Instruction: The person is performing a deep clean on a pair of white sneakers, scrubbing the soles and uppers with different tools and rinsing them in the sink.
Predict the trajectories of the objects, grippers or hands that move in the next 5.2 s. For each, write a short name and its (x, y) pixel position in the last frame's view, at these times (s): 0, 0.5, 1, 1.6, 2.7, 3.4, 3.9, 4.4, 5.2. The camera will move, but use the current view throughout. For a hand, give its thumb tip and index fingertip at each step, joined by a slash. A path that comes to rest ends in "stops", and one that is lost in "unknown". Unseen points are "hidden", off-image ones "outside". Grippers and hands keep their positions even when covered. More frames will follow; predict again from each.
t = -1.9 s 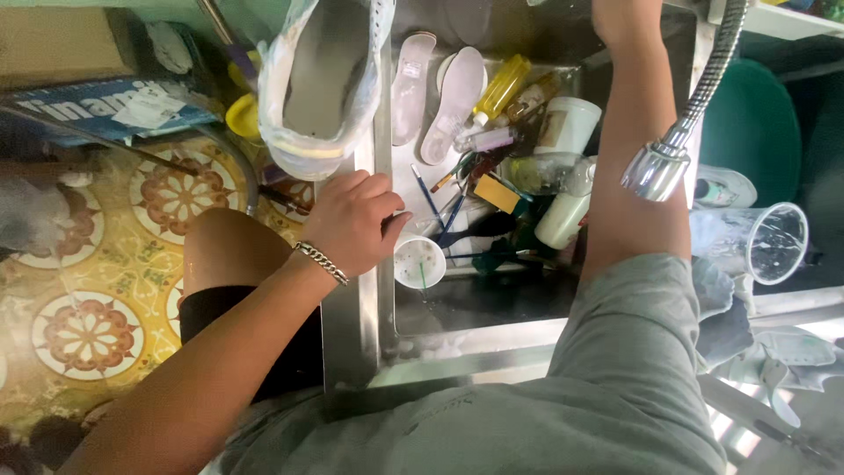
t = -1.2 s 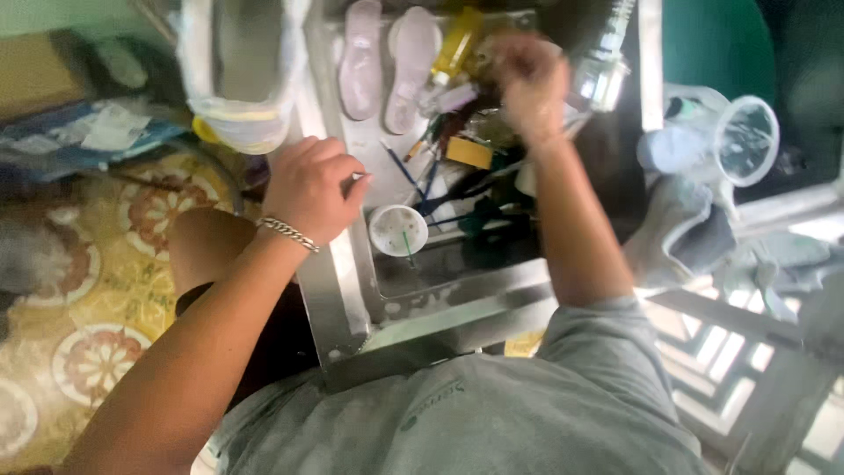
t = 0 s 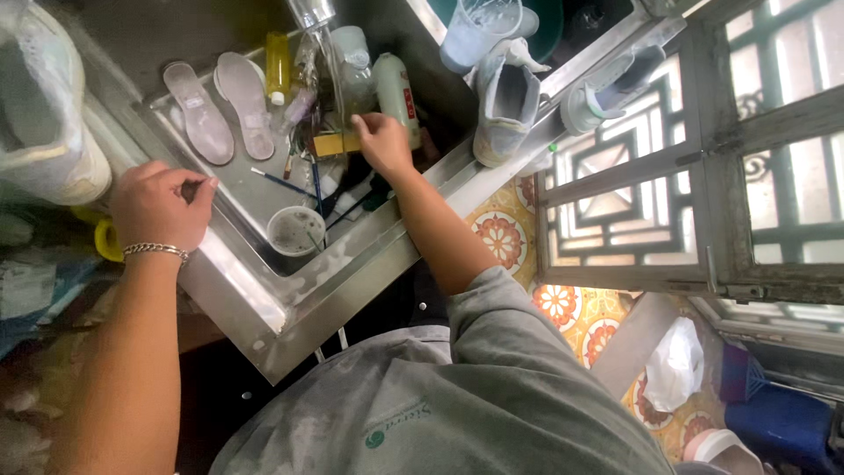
white sneaker with floral tongue: (607, 90) (607, 90) (626, 108) (430, 182) (339, 130) (348, 151) (357, 152) (354, 147) (349, 147)
left hand: (212, 179)/(203, 185) (212, 178)/(204, 182) (219, 180)/(209, 187) (283, 176)/(283, 167) (335, 98)/(316, 70) (354, 89)/(328, 97) (346, 95)/(346, 97) (365, 113)/(356, 80) (355, 113)/(349, 83)
right hand: (353, 114)/(356, 123) (673, 71)/(675, 68) (626, 115)/(632, 109) (474, 167)/(460, 166) (364, 136)/(381, 139) (372, 138)/(395, 156) (380, 139)/(400, 154) (378, 138)/(398, 150) (373, 137)/(395, 148)

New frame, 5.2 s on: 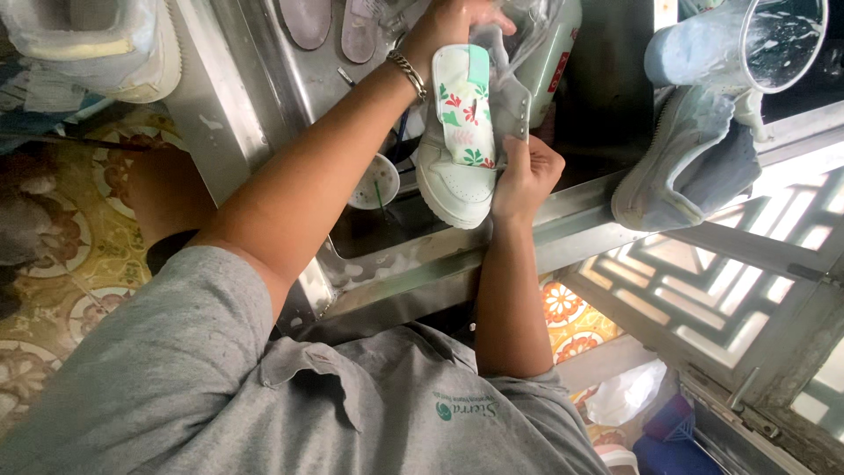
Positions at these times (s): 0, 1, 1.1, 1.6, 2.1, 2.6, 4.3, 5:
white sneaker with floral tongue: (470, 125) (465, 128) (464, 128) (465, 116) (470, 116) (482, 111) (476, 109) (401, 166)
left hand: (493, 74)/(508, 29) (497, 62)/(497, 29) (491, 49)/(496, 24) (479, 37)/(496, 20) (480, 41)/(509, 14) outside outside (439, 318)/(419, 279)
right hand: (510, 142)/(530, 172) (506, 133)/(525, 167) (506, 135)/(523, 166) (515, 145)/(525, 168) (524, 144)/(532, 170) (527, 136)/(523, 164) (470, 136)/(460, 146) (439, 186)/(446, 204)

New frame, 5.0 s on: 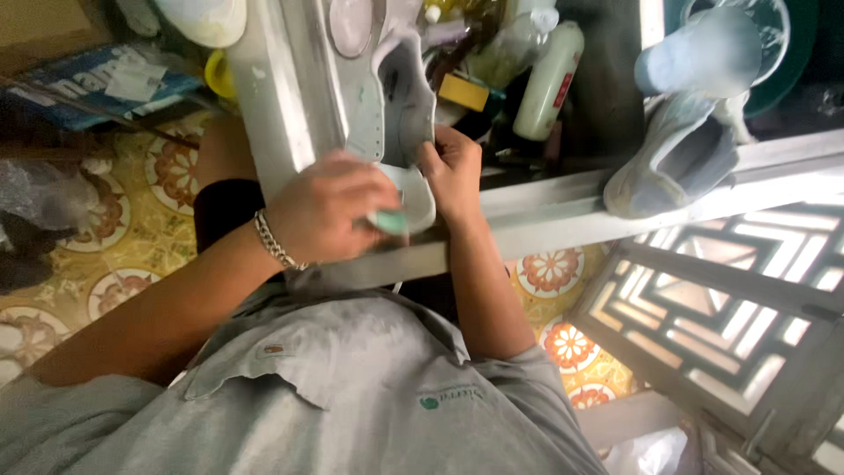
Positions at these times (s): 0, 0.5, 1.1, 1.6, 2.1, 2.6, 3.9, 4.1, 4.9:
white sneaker with floral tongue: (396, 125) (306, 211) (272, 206) (267, 195) (286, 222) (298, 280) (336, 273) (330, 277) (338, 269)
yellow block scrub brush: (463, 91) (463, 91) (463, 91) (449, 91) (372, 141) hidden (353, 184) (350, 186) (354, 205)
left hand: (408, 237)/(396, 206) (312, 153)/(284, 71) (260, 170)/(285, 134) (263, 157)/(237, 126) (298, 134)/(294, 98) (330, 175)/(331, 163) (364, 183)/(376, 177) (364, 182)/(350, 196) (378, 162)/(340, 188)
right hand: (428, 149)/(432, 164) (348, 227)/(350, 234) (463, 126)/(471, 128) (452, 115)/(461, 80) (382, 140)/(381, 131) (373, 157)/(374, 156) (362, 160)/(384, 182) (368, 155)/(386, 178) (357, 172)/(384, 198)

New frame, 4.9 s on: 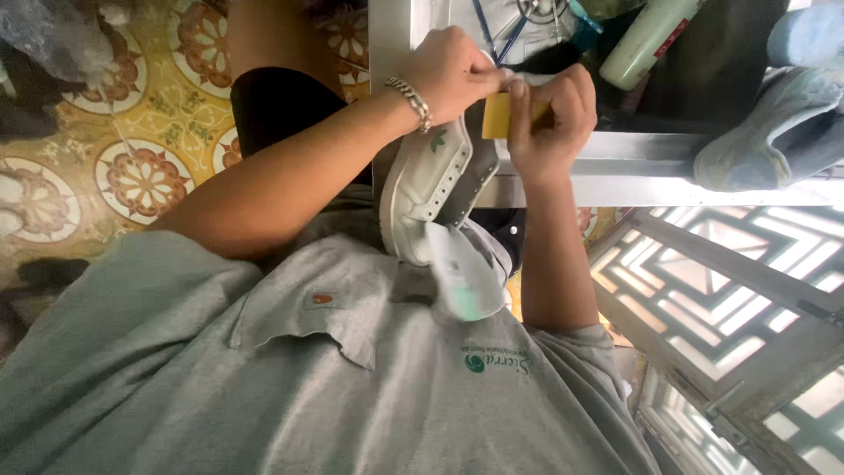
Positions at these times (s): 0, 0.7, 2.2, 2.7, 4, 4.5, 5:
yellow block scrub brush: (504, 116) hidden hidden (515, 139) (498, 165) (501, 156) (504, 147)
left hand: (508, 74)/(466, 95) (527, 92)/(487, 123) (526, 91)/(476, 102) (530, 94)/(476, 107) (530, 97)/(487, 120) (530, 98)/(479, 116) (529, 96)/(495, 117)
right hand: (517, 79)/(533, 116) (512, 124)/(517, 153) (487, 177)/(480, 180) (518, 163)/(499, 159) (494, 186)/(484, 178) (486, 180)/(481, 179) (496, 183)/(491, 170)

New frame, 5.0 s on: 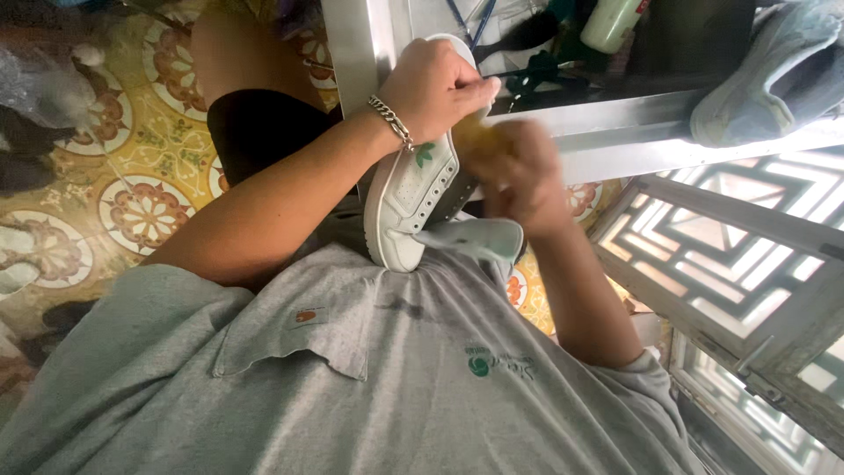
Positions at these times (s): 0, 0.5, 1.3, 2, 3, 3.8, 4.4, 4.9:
white sneaker with floral tongue: (415, 182) (422, 173) (449, 92) (478, 68) outside outside outside outside
yellow block scrub brush: (479, 140) (512, 131) (569, 164) outside hidden hidden hidden hidden
black handled brush: (524, 34) (524, 34) hidden hidden (538, 3) outside outside (509, 2)
left hand: (498, 82)/(467, 110) (486, 61)/(445, 105) outside (415, 37)/(489, 122) outside outside outside outside
right hand: (477, 177)/(470, 164) (520, 154)/(517, 144) (514, 156)/(536, 138) outside (504, 23)/(507, 33) (486, 91)/(483, 71) (567, 63)/(585, 27) (521, 5)/(521, 31)

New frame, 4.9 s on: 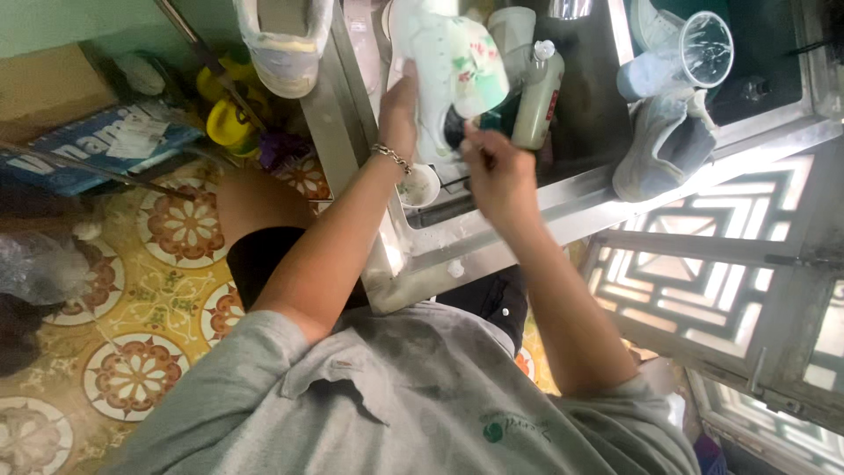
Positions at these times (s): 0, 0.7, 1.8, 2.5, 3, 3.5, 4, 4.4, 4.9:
white sneaker with floral tongue: (448, 86) (466, 91) (477, 113) (491, 137) (493, 136) (493, 145) (496, 148) (495, 151) (493, 156)
black handled brush: (458, 129) (471, 136) (513, 154) (517, 165) (502, 186) (480, 197) (516, 186) (481, 201) (513, 194)
left hand: (413, 62)/(431, 77) (441, 64)/(423, 95) (459, 90)/(430, 123) (479, 119)/(460, 148) (474, 108)/(457, 142) (477, 126)/(479, 141) (483, 128)/(479, 147) (483, 129)/(483, 142) (483, 128)/(485, 139)
right hand: (470, 132)/(474, 148) (489, 143)/(481, 144) (522, 156)/(511, 141) (528, 188)/(517, 180) (521, 190)/(522, 194) (507, 210)/(502, 206) (524, 201)/(526, 198) (508, 213)/(507, 211) (520, 208)/(525, 206)

